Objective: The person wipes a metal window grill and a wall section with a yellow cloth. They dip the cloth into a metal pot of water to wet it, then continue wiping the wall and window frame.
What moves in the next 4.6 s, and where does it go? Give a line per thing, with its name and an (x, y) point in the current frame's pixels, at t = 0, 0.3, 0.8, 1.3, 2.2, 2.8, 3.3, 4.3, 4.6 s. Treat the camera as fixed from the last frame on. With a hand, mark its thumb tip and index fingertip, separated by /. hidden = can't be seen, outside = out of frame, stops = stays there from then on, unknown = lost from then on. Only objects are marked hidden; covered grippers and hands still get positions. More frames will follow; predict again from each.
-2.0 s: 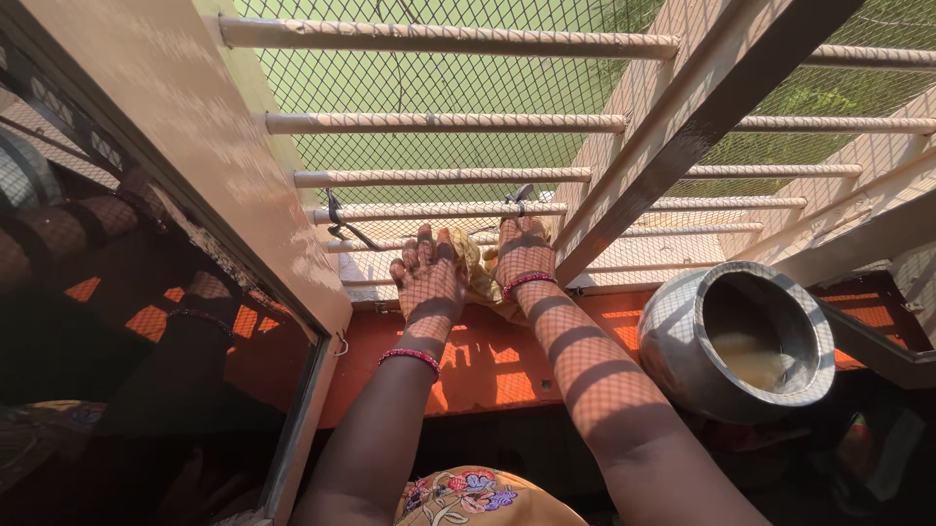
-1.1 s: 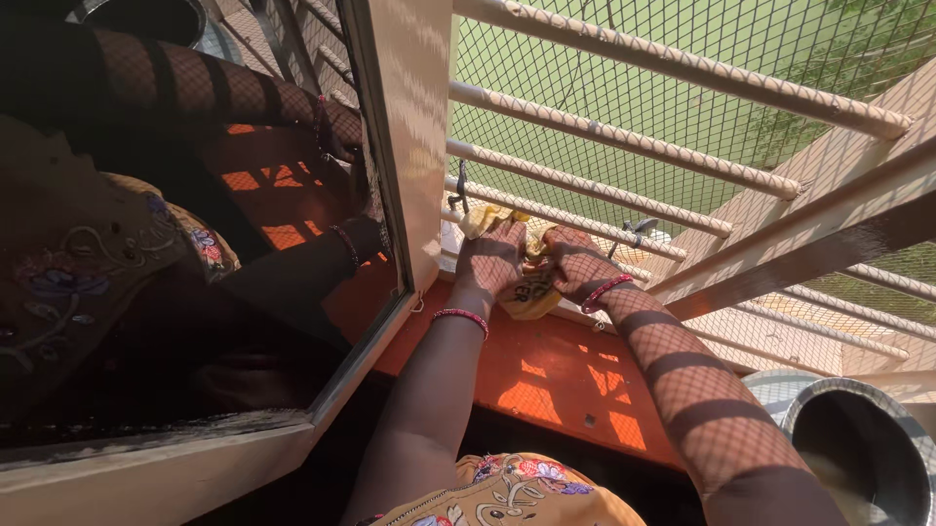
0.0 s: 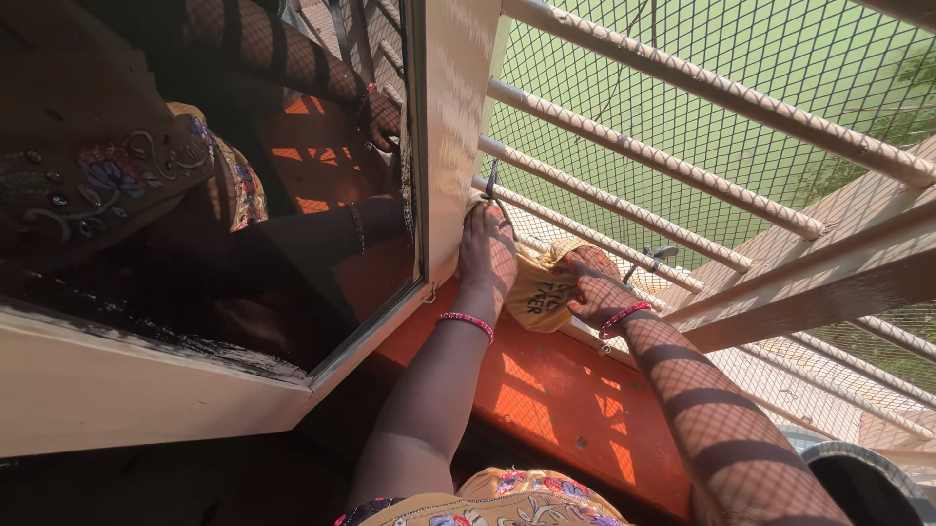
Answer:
yellow printed cloth: (540, 286) (542, 285) (537, 275) (536, 264) (543, 251) (538, 256) (535, 256) (516, 256) (527, 266)
left hand: (498, 238)/(489, 211) (500, 235)/(486, 210) (481, 257)/(481, 254) (473, 227)/(484, 217) (476, 203)/(491, 196) (479, 225)/(481, 222) (481, 234)/(486, 227) (519, 259)/(520, 253) (479, 239)/(486, 227)
right hand: (571, 300)/(555, 267) (570, 299)/(574, 292) (568, 298)/(565, 274) (566, 299)/(560, 257) (590, 282)/(577, 243) (584, 283)/(578, 257) (586, 280)/(572, 249) (585, 283)/(562, 248) (585, 281)/(564, 246)

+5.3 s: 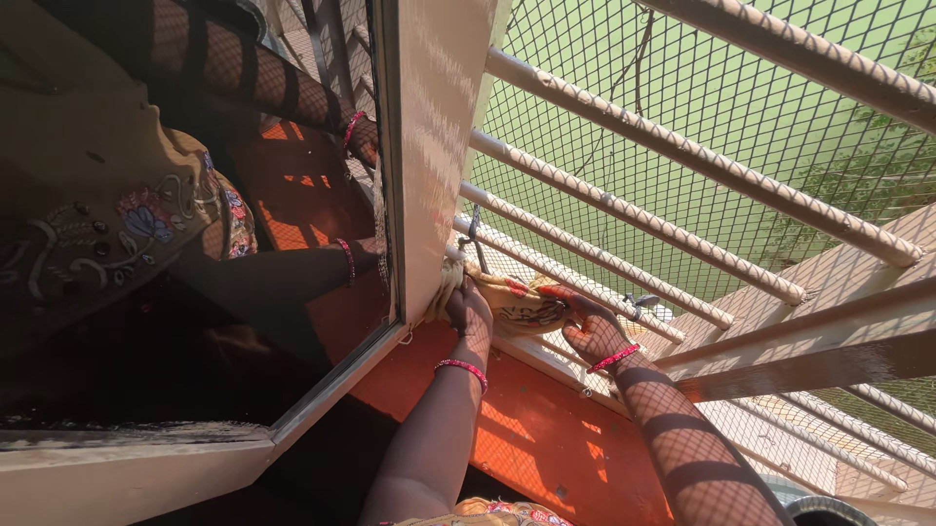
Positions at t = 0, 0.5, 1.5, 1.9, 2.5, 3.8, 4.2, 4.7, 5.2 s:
yellow printed cloth: (513, 304) (516, 293) (504, 293) (519, 317) (557, 333) (585, 351) (595, 343) (571, 343) (576, 337)
left hand: (461, 267)/(463, 262) (461, 249)/(473, 252) (492, 307)/(492, 297) (477, 322)/(477, 313) (516, 314)/(517, 301) (550, 350)/(564, 299) stops
right hand: (573, 327)/(542, 288) (564, 320)/(542, 292) (487, 322)/(509, 291) (544, 334)/(564, 312) (555, 380)/(593, 350) (593, 380)/(637, 366) (615, 365)/(656, 355) (614, 350)/(658, 357) (642, 368)/(665, 345)

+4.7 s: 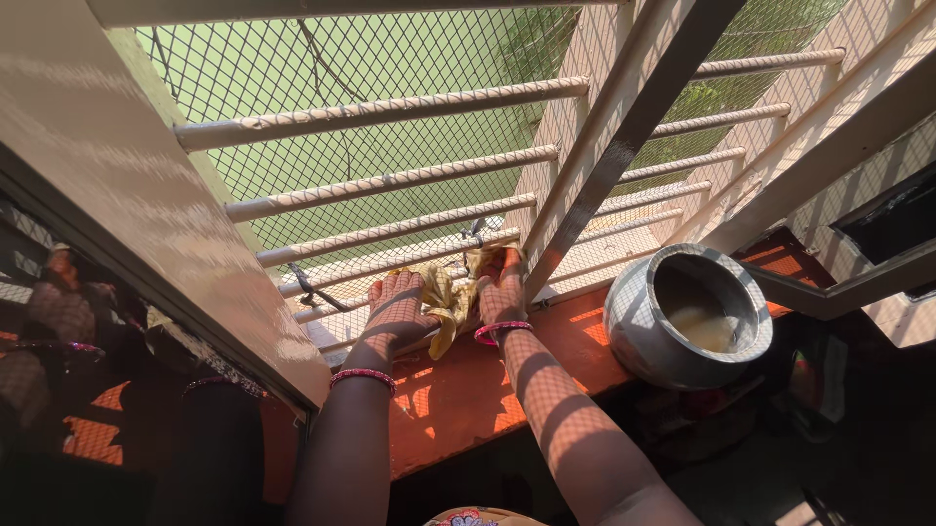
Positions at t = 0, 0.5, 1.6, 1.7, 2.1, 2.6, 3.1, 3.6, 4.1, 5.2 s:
yellow printed cloth: (455, 300) (454, 293) (477, 317) (470, 317) (428, 339) (424, 344) (392, 344) (439, 358) (483, 352) (433, 346)
left hand: (445, 320)/(419, 275) (440, 321)/(418, 274) (428, 348)/(417, 323) (416, 355)/(399, 336) (402, 364)/(378, 332) (402, 365)/(380, 331) (405, 423)/(370, 400) (442, 343)/(436, 322) (428, 341)/(425, 332) (392, 397)/(377, 391)
right hand: (486, 278)/(515, 258) (511, 274)/(512, 246) (454, 350)/(449, 309) (439, 363)/(428, 318) (444, 338)/(454, 297) (451, 318)/(441, 297) (397, 386)/(369, 355) (477, 343)/(463, 309) (518, 332)/(493, 311) (404, 350)/(402, 319)

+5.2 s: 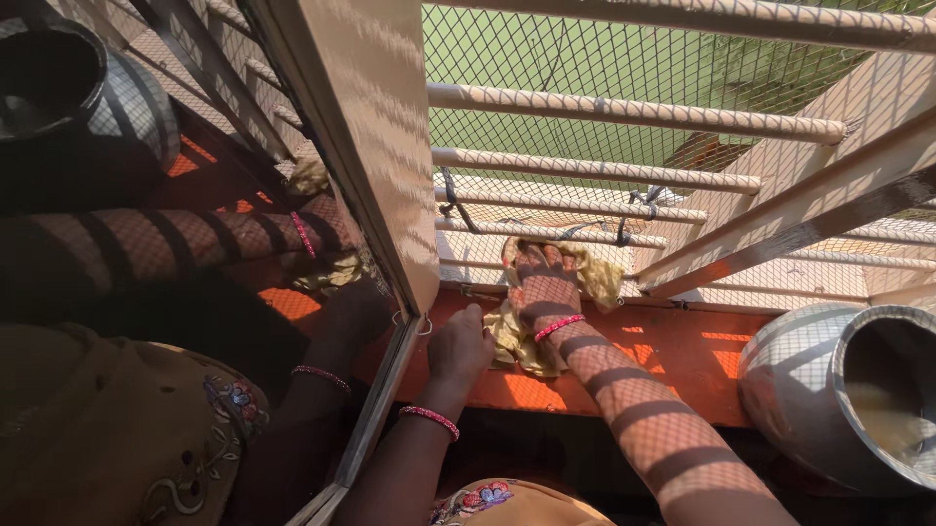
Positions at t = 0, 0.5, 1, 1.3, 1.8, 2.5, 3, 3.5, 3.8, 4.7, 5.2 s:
yellow printed cloth: (544, 300) (506, 282) (541, 301) (532, 293) (555, 295) (496, 259) (497, 262) (559, 317) (565, 289) (557, 300) (624, 339)
left hand: (487, 333)/(475, 321) (484, 333)/(478, 335) (479, 315)/(475, 312) (486, 323)/(464, 307) (520, 346)/(496, 320) (493, 328)/(453, 299) (489, 340)/(459, 312) (516, 283)/(505, 264) (565, 306)/(566, 267) (536, 287)/(540, 269) (663, 323)/(657, 302)
right hand: (514, 291)/(522, 260) (463, 300)/(436, 267) (545, 319)/(532, 275) (513, 322)/(492, 276) (543, 309)/(542, 278) (457, 303)/(443, 263) (473, 308)/(449, 273) (596, 323)/(611, 291) (578, 306)/(597, 271) (595, 312)/(604, 276) (708, 410)/(726, 367)

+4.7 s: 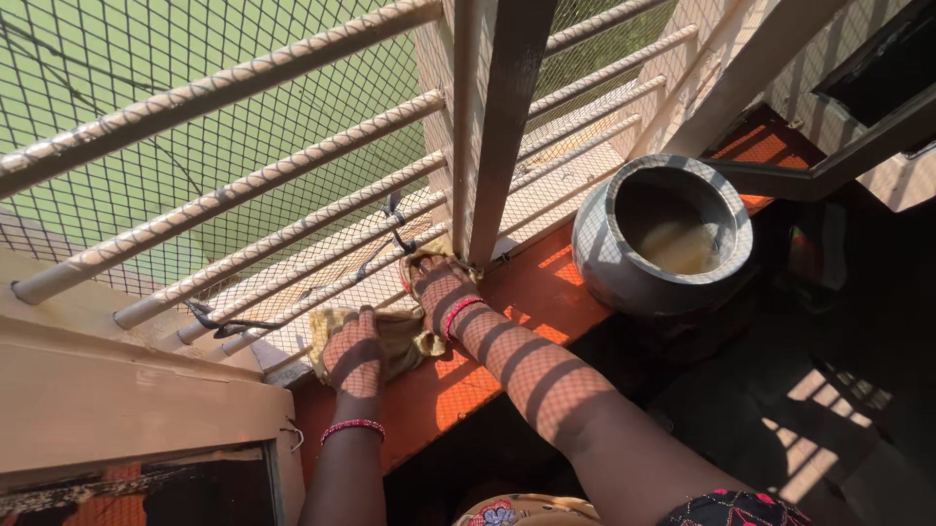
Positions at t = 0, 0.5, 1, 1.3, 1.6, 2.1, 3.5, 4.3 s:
yellow printed cloth: (398, 324) (441, 332) outside outside outside outside (682, 215) (679, 242)
left hand: (373, 326)/(369, 307) (455, 301)/(442, 287) outside (876, 3)/outside outside outside (692, 244)/(687, 232) (688, 238)/(683, 239)
right hand: (432, 314)/(422, 278) (546, 336)/(538, 293) outside outside outside outside (751, 221)/(741, 192) (760, 224)/(752, 179)

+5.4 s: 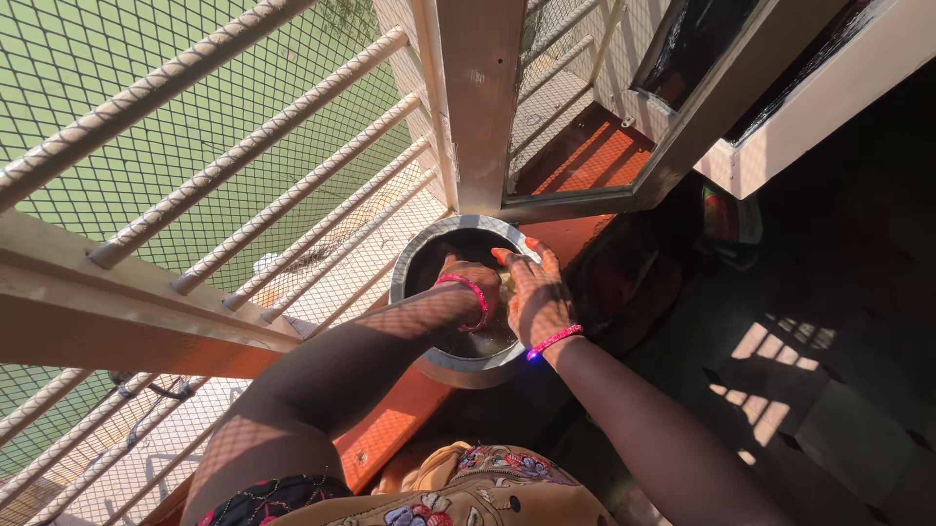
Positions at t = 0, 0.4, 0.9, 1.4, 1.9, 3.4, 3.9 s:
yellow printed cloth: (499, 288) (490, 281) (470, 274) (458, 263) (446, 262) (459, 294) (457, 317)
left hand: (495, 308)/(490, 290) (504, 313)/(497, 300) (474, 260)/(471, 250) (427, 213)/(428, 208) (425, 249)/(459, 230) (486, 269)/(489, 274) (486, 294)/(500, 290)
right hand: (519, 292)/(496, 249) (514, 293)/(494, 252) (496, 309)/(500, 241) (474, 291)/(483, 241) (445, 263)/(443, 187) (493, 272)/(477, 245) (459, 253)/(453, 224)

